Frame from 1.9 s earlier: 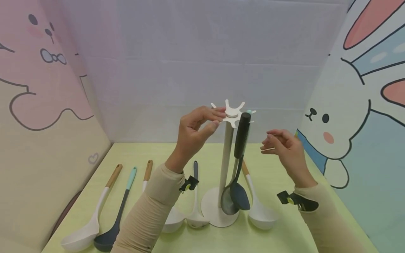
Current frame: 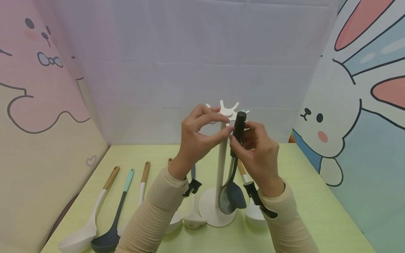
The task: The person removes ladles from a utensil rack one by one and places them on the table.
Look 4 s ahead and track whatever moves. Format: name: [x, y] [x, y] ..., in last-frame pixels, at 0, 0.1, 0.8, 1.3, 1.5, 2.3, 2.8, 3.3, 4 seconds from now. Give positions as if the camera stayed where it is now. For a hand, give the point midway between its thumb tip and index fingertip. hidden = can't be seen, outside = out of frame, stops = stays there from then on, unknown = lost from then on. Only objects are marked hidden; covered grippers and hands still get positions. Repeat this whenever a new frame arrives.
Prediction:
steel ladle with black handle: [232, 162] [232, 162] [235, 163] [238, 164] [238, 165] [236, 172] [235, 177] [236, 183] [247, 187]
right hand: [236, 132] [236, 132] [239, 133] [242, 134] [243, 135] [242, 141] [240, 148] [239, 153] [250, 155]

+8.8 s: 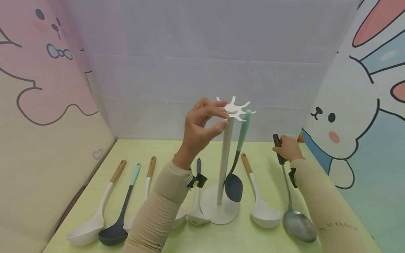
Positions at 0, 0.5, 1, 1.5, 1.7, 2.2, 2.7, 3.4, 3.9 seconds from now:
steel ladle with black handle: [287, 183] [284, 184] [276, 179] [270, 179] [269, 180] [269, 181] [270, 181] [280, 191] hidden
right hand: [276, 148] [271, 151] [267, 157] [264, 163] [265, 164] [265, 165] [263, 167] [260, 130] [238, 156]

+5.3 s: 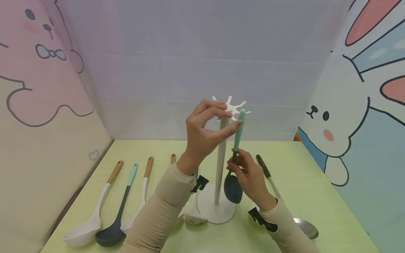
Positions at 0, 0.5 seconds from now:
left hand: [234, 120] [225, 117]

